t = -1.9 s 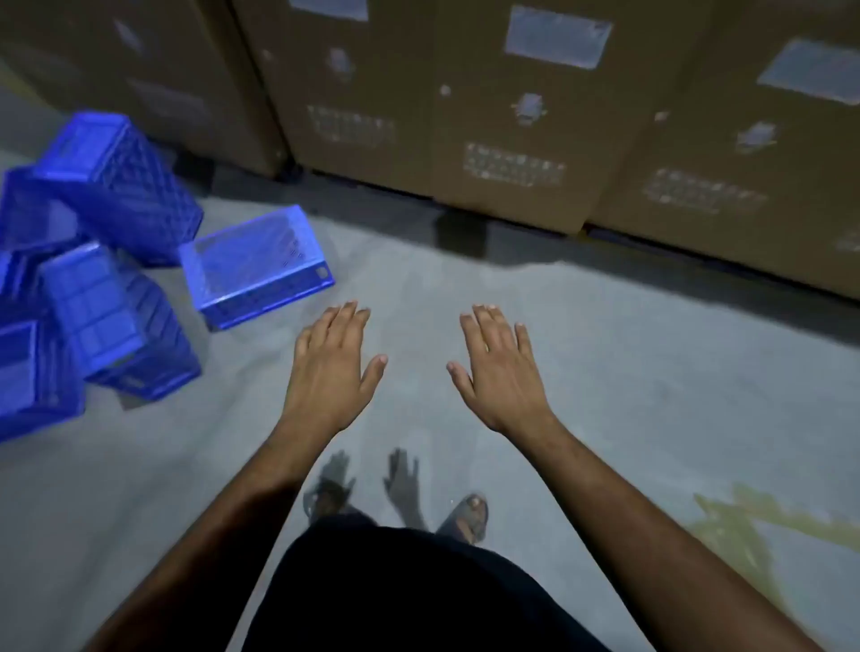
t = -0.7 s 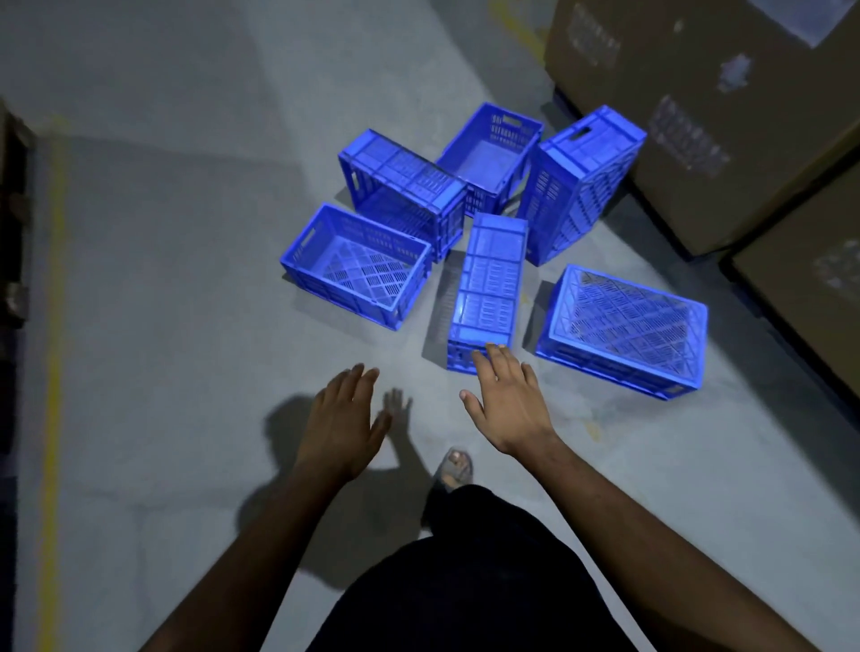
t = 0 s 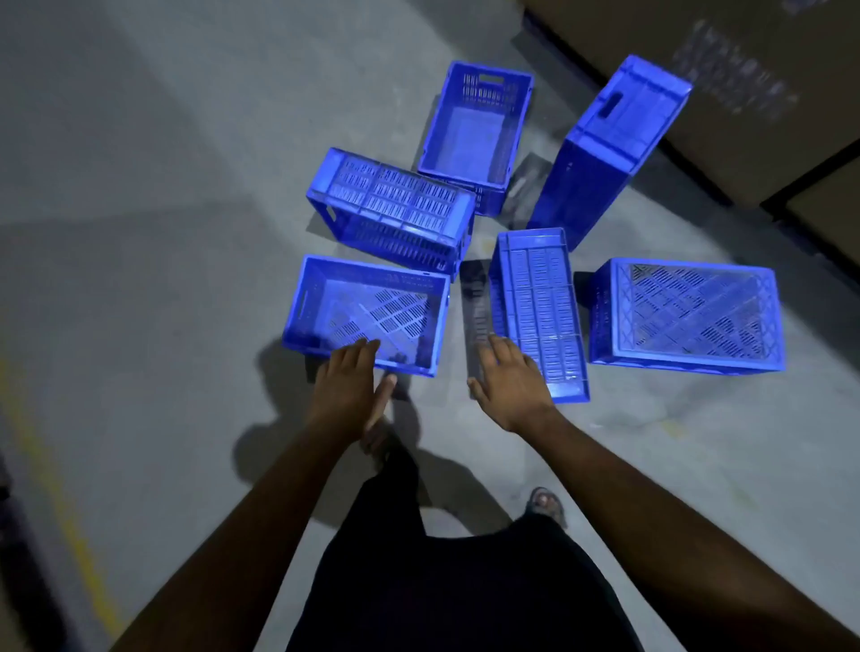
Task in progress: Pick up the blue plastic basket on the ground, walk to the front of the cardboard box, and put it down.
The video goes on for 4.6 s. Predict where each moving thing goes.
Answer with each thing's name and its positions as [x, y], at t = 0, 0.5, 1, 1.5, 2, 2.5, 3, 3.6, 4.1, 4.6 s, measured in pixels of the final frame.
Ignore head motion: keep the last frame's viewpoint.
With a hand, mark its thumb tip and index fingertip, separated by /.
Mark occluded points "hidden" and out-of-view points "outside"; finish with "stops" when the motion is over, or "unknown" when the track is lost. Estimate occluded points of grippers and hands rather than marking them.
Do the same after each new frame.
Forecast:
blue plastic basket with mesh bottom: [368, 315] [368, 315] [383, 326] [384, 319] [340, 300] [399, 381] [633, 631] outside outside outside
left hand: [394, 380]/[375, 351] [325, 308]/[319, 288] [318, 302]/[294, 295] [285, 269]/[300, 284] [229, 164]/[235, 208] [354, 177]/[317, 211] [763, 436]/[679, 436] outside outside outside
right hand: [472, 380]/[483, 344] [402, 317]/[418, 298] [411, 312]/[434, 321] [436, 283]/[430, 302] [444, 304]/[404, 324] [517, 547]/[458, 556] outside outside outside unknown

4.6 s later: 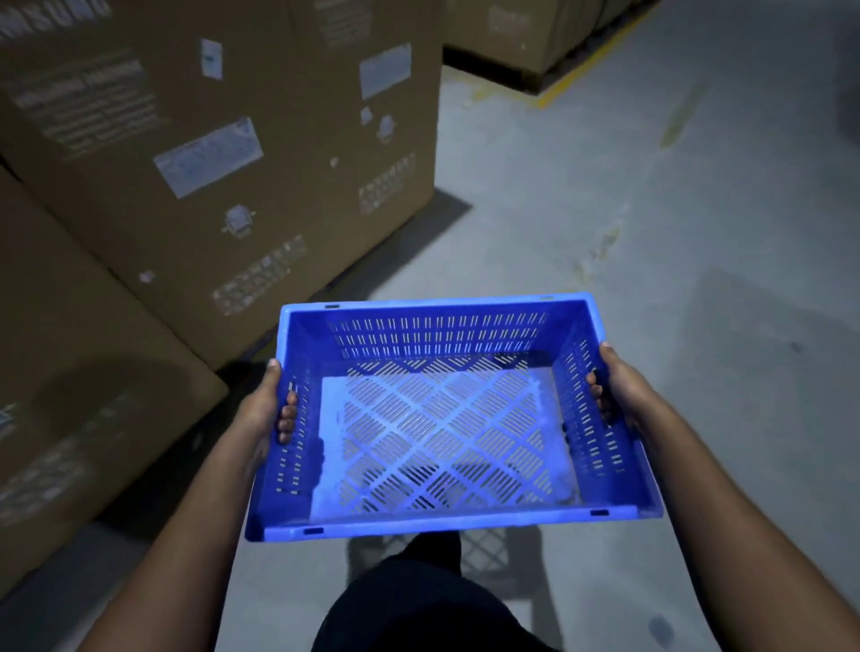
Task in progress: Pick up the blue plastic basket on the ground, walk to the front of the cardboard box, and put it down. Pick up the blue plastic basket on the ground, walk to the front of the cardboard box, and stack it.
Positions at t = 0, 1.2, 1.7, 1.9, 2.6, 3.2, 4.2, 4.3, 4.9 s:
blue plastic basket with mesh bottom: [446, 419] [395, 304] [390, 316] [380, 319] [380, 319] [380, 319] hidden hidden hidden
left hand: [277, 356]/[291, 399] [349, 336]/[345, 338] [353, 351]/[336, 352] [365, 354]/[344, 357] [404, 337]/[375, 339] outside unknown
right hand: [601, 340]/[592, 381] [428, 263]/[427, 262] [420, 280]/[418, 273] [423, 290]/[418, 272] [427, 292]/[403, 283] [374, 621]/[307, 648] unknown

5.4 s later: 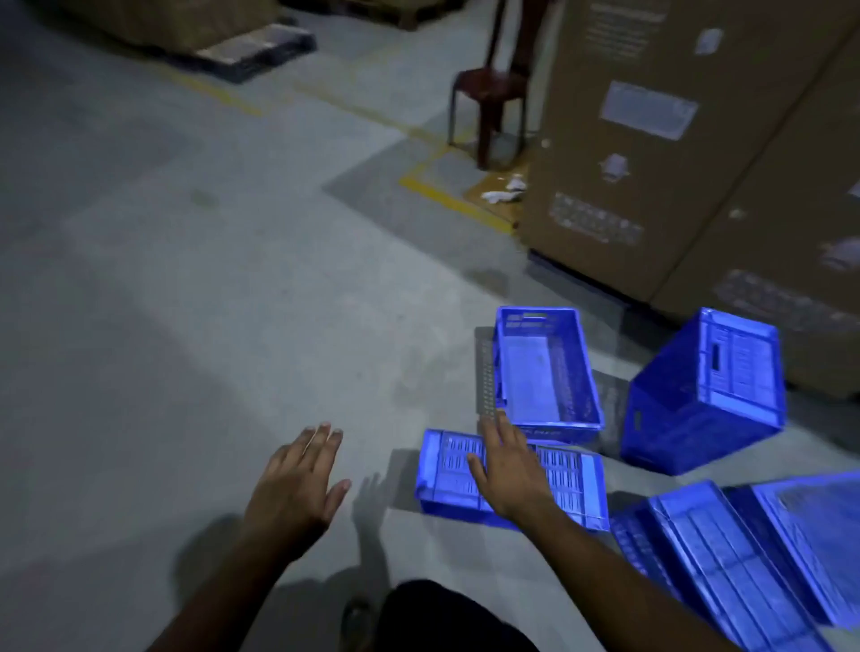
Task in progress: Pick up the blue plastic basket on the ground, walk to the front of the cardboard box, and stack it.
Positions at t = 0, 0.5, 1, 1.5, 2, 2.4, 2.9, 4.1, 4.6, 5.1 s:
blue plastic basket with solid bottom: [544, 372] [544, 372] [544, 372] [538, 370] [531, 396] [538, 352] [535, 292] [308, 555] outside outside
left hand: [343, 484]/[331, 446] [425, 272]/[434, 260] [510, 247]/[523, 246] [544, 307]/[539, 302] [552, 312]/[540, 317] [563, 277]/[550, 281] [601, 196]/[577, 198] [476, 526]/[452, 469] outside unknown
right hand: [470, 454]/[486, 418] [482, 320]/[504, 331] [522, 308]/[543, 321] [539, 359]/[551, 376] [561, 431]/[542, 441] [578, 400]/[562, 401] [565, 349]/[540, 336] outside/[13, 633] outside unknown

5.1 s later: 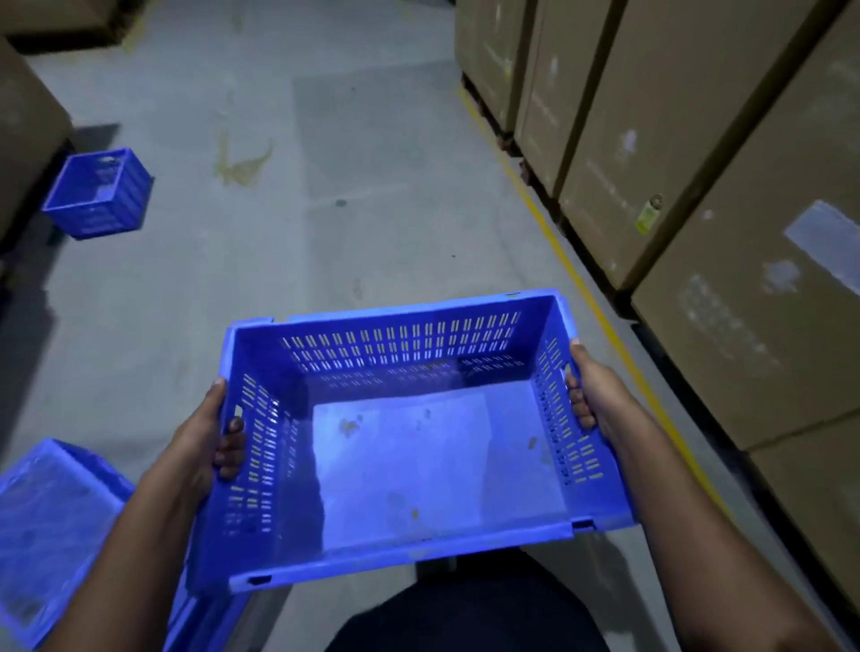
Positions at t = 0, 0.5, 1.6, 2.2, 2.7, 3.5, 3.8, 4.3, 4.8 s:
blue plastic basket with solid bottom: [406, 444] [278, 209] [110, 28] [47, 27] [28, 80] [47, 140] [43, 133] [56, 141] [62, 140]
left hand: [226, 376]/[228, 427] [149, 212]/[161, 242] [6, 27]/[22, 41] outside outside/[8, 111] [39, 164]/[26, 172] [76, 149]/[62, 158] [80, 156]/[56, 160] [82, 156]/[61, 161]
right hand: [566, 338]/[575, 382] [371, 128]/[381, 151] outside/[171, 6] outside/[83, 4] [31, 59]/[55, 73] [63, 126]/[50, 119] [93, 130]/[77, 134] stops

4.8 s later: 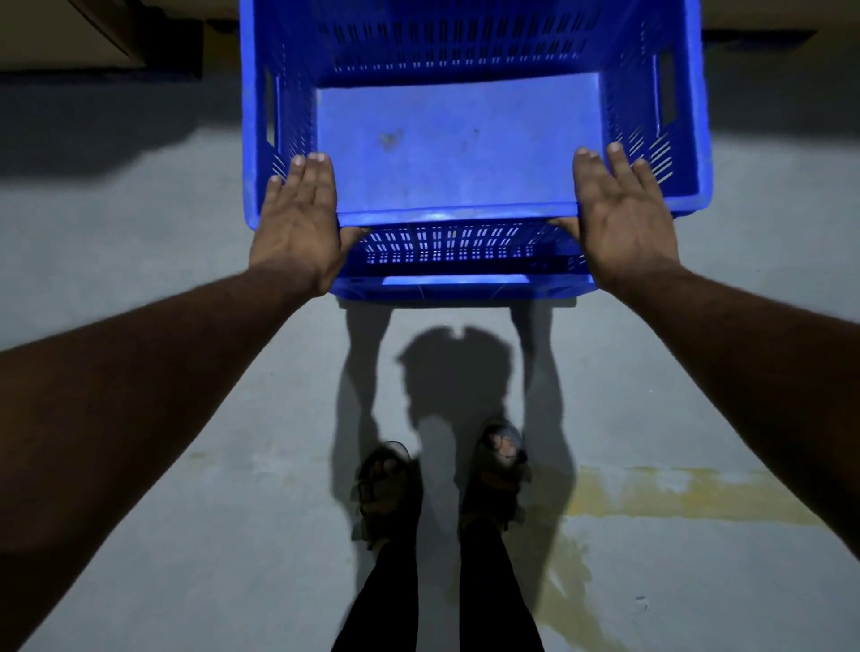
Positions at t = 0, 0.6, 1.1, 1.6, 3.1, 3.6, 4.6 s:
blue plastic basket with solid bottom: [468, 124] [467, 136] [465, 136] [460, 136] [474, 95] [474, 95] hidden
left hand: [359, 222]/[319, 156] [357, 243]/[322, 189] [351, 250]/[321, 189] [351, 256]/[317, 202] [392, 311]/[347, 228] unknown
right hand: [559, 214]/[590, 154] [555, 228]/[589, 163] [549, 254]/[594, 194] [551, 252]/[593, 188] [624, 314]/[650, 231] unknown

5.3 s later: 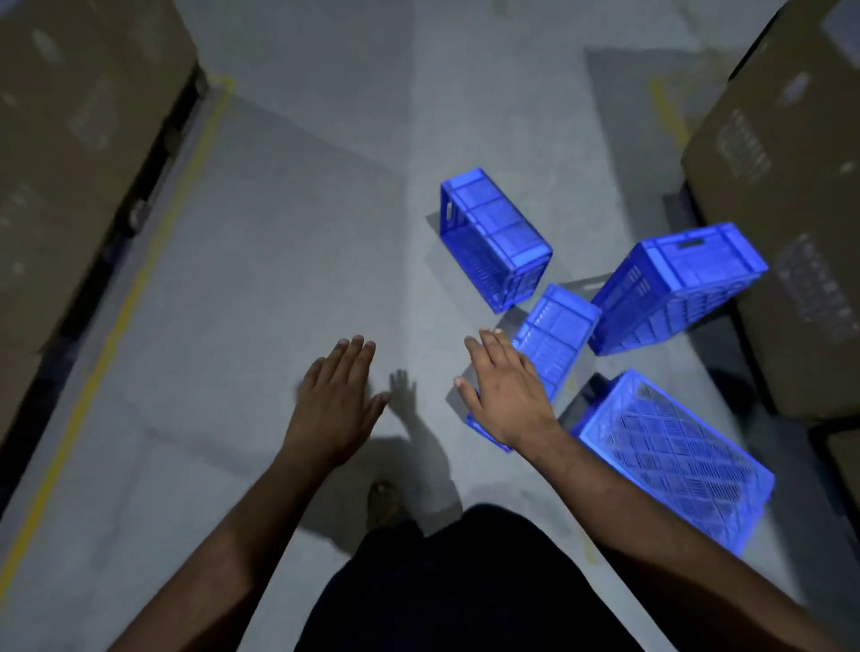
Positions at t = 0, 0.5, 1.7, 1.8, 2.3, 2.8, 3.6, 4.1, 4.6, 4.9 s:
blue plastic basket with mesh bottom: [493, 239] [493, 239] [493, 239] [493, 239] [493, 239] [498, 233] [438, 248] [440, 238] [441, 219] [431, 163]
left hand: [382, 390]/[364, 347] [410, 166]/[410, 147] [511, 105]/[526, 128] [510, 114]/[524, 137] [511, 190]/[505, 211] [489, 220]/[480, 230] [469, 214]/[463, 218] [476, 245]/[486, 256] [487, 239]/[481, 231] [492, 171]/[482, 167]
right hand: [461, 377]/[474, 340] [458, 190]/[480, 185] [503, 127]/[509, 150] [499, 132]/[499, 156] [487, 174]/[472, 187] [478, 204]/[468, 213] [451, 195]/[450, 205] [409, 195]/[400, 196] [389, 176]/[401, 187] [357, 104]/[380, 121]

